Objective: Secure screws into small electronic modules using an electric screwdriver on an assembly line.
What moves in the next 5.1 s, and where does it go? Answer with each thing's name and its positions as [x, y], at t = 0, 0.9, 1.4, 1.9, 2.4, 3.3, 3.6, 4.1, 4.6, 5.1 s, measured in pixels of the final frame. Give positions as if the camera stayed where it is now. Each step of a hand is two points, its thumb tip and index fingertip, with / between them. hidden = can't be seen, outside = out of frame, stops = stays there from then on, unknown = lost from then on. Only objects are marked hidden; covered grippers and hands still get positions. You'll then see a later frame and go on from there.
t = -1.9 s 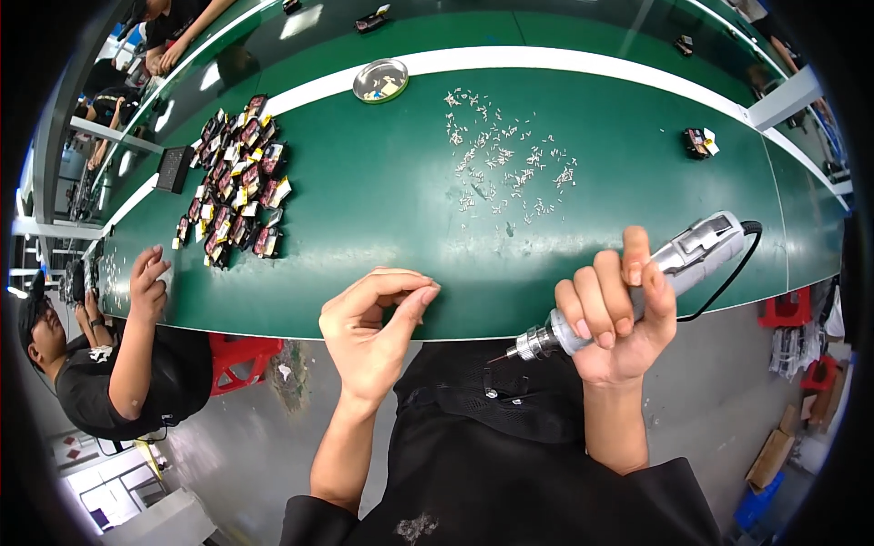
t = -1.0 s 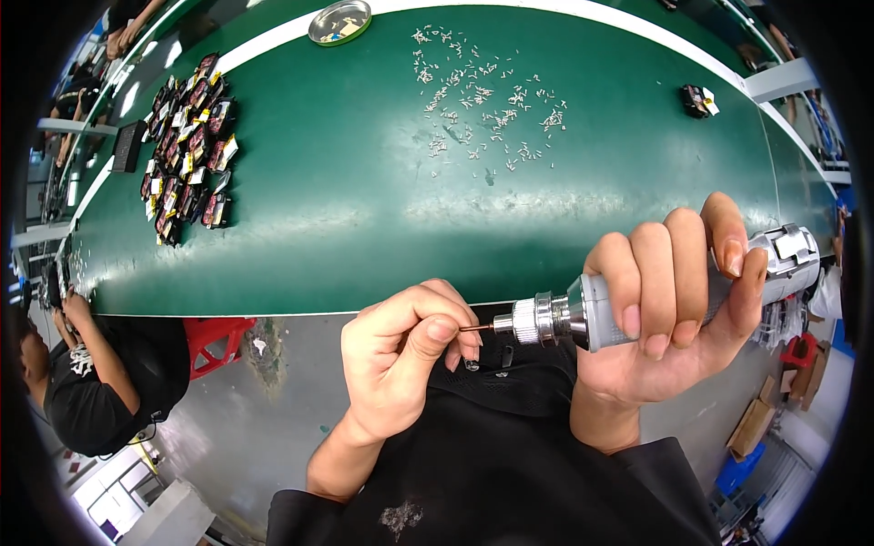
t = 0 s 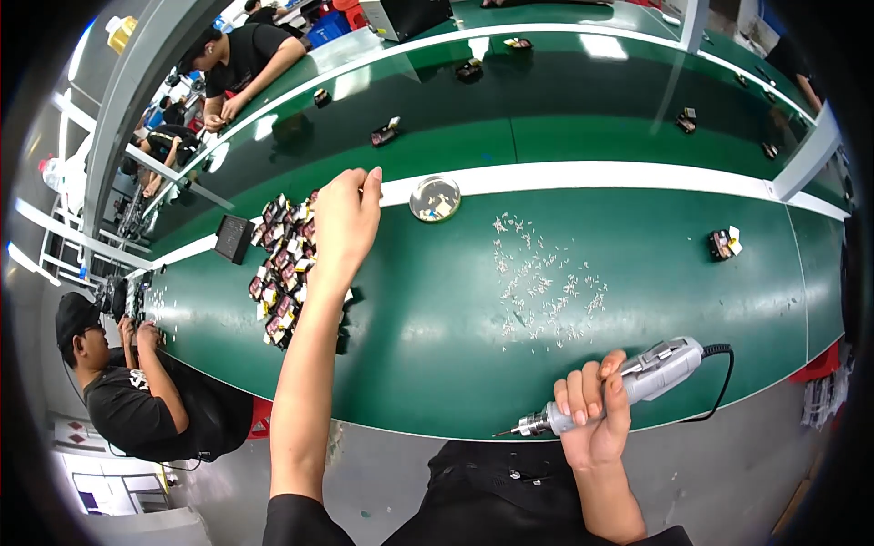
grey electric screwdriver: [615, 389] [624, 387] [599, 417] [565, 454] [569, 449] [594, 396] [568, 400] [607, 406] [634, 398] [633, 390]
small black module with red label: [385, 132] [447, 295] [468, 402] [493, 414] [509, 416] [508, 418] [506, 415] [463, 430] hidden hidden
left hand: [380, 176]/[371, 192] [427, 324]/[439, 285] [473, 402]/[479, 376] [488, 409]/[496, 389] [495, 440]/[503, 409] [493, 439]/[506, 411] [494, 435]/[500, 411] [473, 435]/[484, 410] [313, 291]/[300, 266] [484, 290]/[489, 274]
right hand: [621, 375]/[610, 373] [609, 379]/[607, 379] [600, 404]/[599, 406] [537, 448]/[541, 444] [532, 445]/[540, 442] [637, 367]/[597, 382] [539, 406]/[552, 398] [597, 441]/[592, 412] [626, 402]/[617, 403] [618, 393]/[611, 397]

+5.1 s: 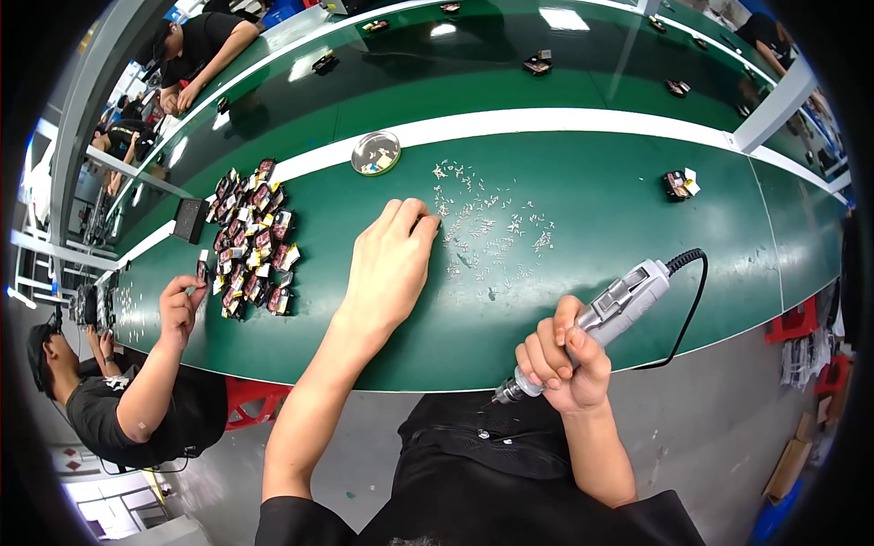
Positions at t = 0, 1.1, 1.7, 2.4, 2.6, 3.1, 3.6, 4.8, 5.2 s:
grey electric screwdriver: [590, 328] [606, 346] [605, 351] [614, 342] [613, 340] [617, 322] [596, 326] [587, 327] [541, 380]
small black module with red label: [538, 63] [538, 63] [538, 63] [538, 63] [538, 63] [538, 63] [538, 63] [419, 320] [408, 337]
tiny silver screw: hidden hidden [469, 388] [492, 379] [495, 377] [491, 364] hidden [468, 386] [434, 442]
left hand: [427, 239]/[431, 223] [443, 349]/[450, 370] [457, 375]/[473, 397] [485, 370]/[478, 383] [489, 368]/[481, 382] [439, 327]/[453, 325] [442, 102]/[428, 89] [402, 354]/[419, 312] [410, 342]/[412, 327]
right hand: [574, 331]/[568, 337] [639, 309]/[618, 324] [662, 297]/[637, 321] [662, 299]/[637, 319] [657, 292]/[634, 310] [660, 277]/[641, 294] [584, 319]/[577, 326] [590, 309]/[582, 321] [535, 366]/[533, 376]

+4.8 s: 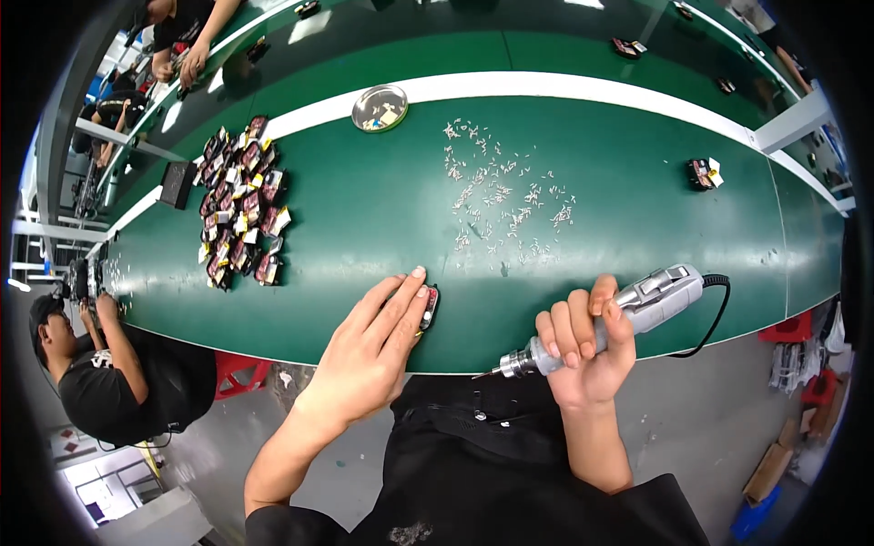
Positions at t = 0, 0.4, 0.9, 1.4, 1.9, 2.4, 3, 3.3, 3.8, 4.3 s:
grey electric screwdriver: [608, 321] [556, 375] [534, 389] [546, 386] [611, 355] [582, 327] [578, 331] [634, 346] [618, 321] [628, 321]
small black module with red label: [427, 307] [403, 334] [470, 361] [478, 356] [478, 359] [480, 355] [465, 359] [388, 367] hidden hidden
tiny silver screw: [475, 377] [436, 436] hidden hidden hidden hidden hidden hidden hidden hidden
left hand: [402, 334]/[422, 290] [411, 322]/[414, 307] [460, 370]/[473, 344] [464, 378]/[476, 347] [460, 383]/[473, 352] [463, 382]/[477, 352] [461, 381]/[478, 347] [417, 360]/[430, 327] [318, 227]/[317, 196] [441, 162]/[444, 146]
right hand: [613, 301]/[603, 314] [550, 360]/[547, 370] [493, 386]/[497, 388] [500, 386]/[504, 388] [686, 345]/[633, 342] [647, 304]/[596, 316] [512, 366]/[539, 344] [641, 386]/[623, 364] [600, 323]/[595, 332] [619, 317]/[607, 332]

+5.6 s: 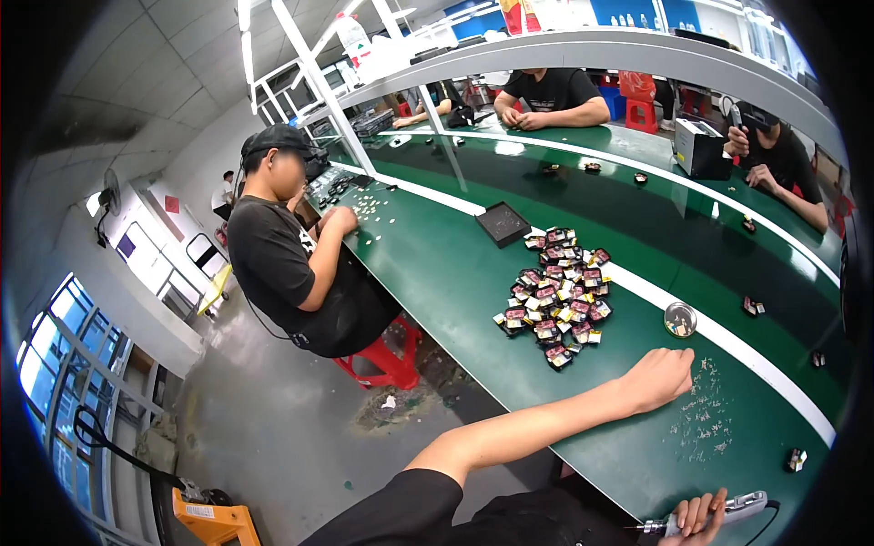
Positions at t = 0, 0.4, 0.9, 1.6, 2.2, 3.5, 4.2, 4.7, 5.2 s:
grey electric screwdriver: [710, 515] [716, 525] [727, 523] [725, 523] [729, 521] [712, 508] [711, 502] [705, 512] [664, 524]
small black module with red label: [752, 307] [752, 307] [752, 307] hidden hidden [717, 279] [648, 436] [636, 446] [644, 486]
tiny silver screw: hidden hidden [645, 497] [646, 504] [649, 510] hidden hidden [626, 508] hidden
left hand: [683, 370]/[677, 365] [648, 470]/[649, 467] [649, 487]/[645, 505] [649, 496]/[647, 510] [648, 504]/[647, 504] [705, 284]/[704, 261] [611, 451]/[642, 442] [613, 446]/[633, 439] [625, 484]/[643, 473]
right hand: [722, 504]/[715, 505] [740, 510]/[728, 519] [763, 512]/[750, 516] [766, 510]/[752, 513] [764, 514]/[750, 515] [710, 501]/[700, 506] [722, 493]/[711, 499] [723, 498]/[711, 504] [657, 511]/[650, 516]

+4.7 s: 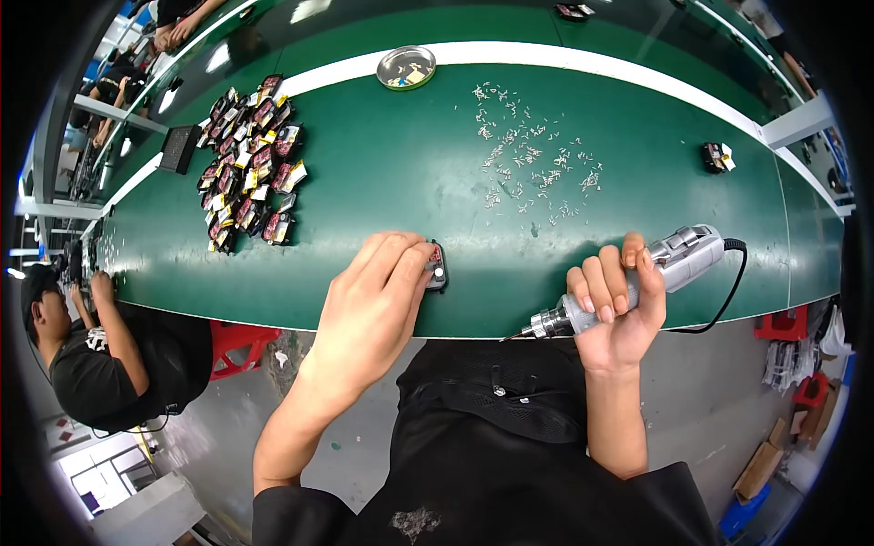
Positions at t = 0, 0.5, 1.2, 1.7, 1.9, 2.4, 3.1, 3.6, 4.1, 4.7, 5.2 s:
grey electric screwdriver: [631, 283] [578, 335] [614, 333] [645, 278] [634, 273] [625, 270] [676, 282] [656, 272] [661, 280] [692, 313] [690, 326]
small black module with red label: [434, 266] [511, 292] [519, 305] [519, 309] [519, 309] [518, 307] hidden hidden hidden hidden hidden
tiny silver screw: hidden hidden hidden hidden hidden hidden hidden hidden hidden [509, 333] [532, 347]
left hand: [419, 274]/[432, 251] [479, 305]/[490, 278] [490, 346]/[499, 306] [485, 342]/[505, 307] [490, 341]/[507, 308] [494, 344]/[503, 306] [254, 184]/[239, 154] [443, 117]/[448, 99] [433, 122]/[428, 121] [503, 325]/[505, 323] [526, 342]/[538, 355]
right hand: [647, 251]/[634, 268] [551, 324]/[546, 334] [580, 342]/[581, 340] [715, 243]/[662, 255] [688, 237]/[650, 253] [569, 282]/[591, 274] [676, 287]/[661, 288] [656, 259]/[643, 272] [646, 273]/[639, 284] [742, 278]/[724, 291] [760, 293]/[739, 303]

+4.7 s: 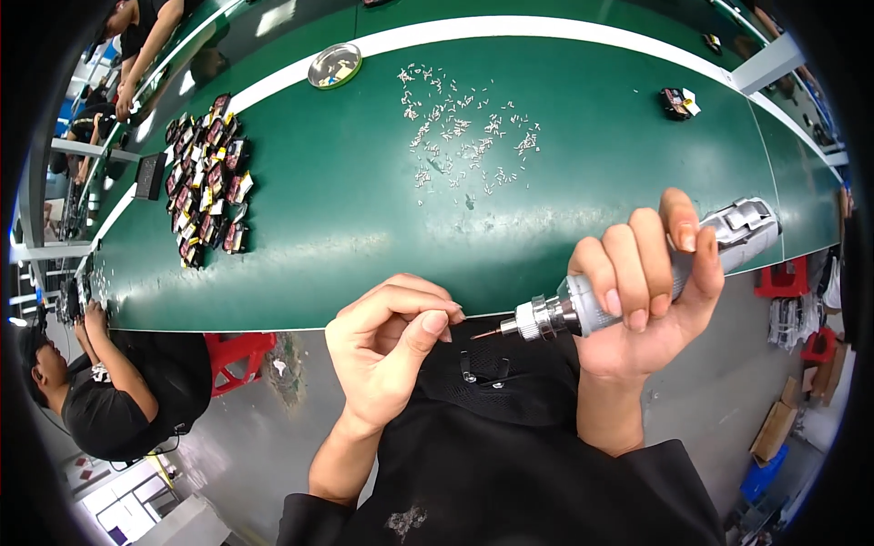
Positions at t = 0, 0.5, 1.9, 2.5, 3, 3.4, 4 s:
grey electric screwdriver: [649, 276] [646, 291] [603, 237] [591, 239] [598, 234] [598, 245] [594, 250]
small black module with red label: outside outside outside [327, 19] [326, 175] [360, 221] [350, 222]
tiny silver screw: [449, 317] [470, 330] [461, 304] hidden hidden hidden hidden
left hand: [442, 309]/[444, 307] [461, 324]/[480, 338] [393, 142]/[388, 131] [329, 26]/[316, 13] [333, 207]/[341, 158] [355, 256]/[368, 231] [342, 250]/[346, 227]
right hand: [709, 228]/[685, 246] [732, 242]/[704, 257] [621, 200]/[605, 218] [574, 228]/[568, 235] [586, 219]/[575, 231] [597, 223]/[584, 237] [594, 220]/[585, 233]

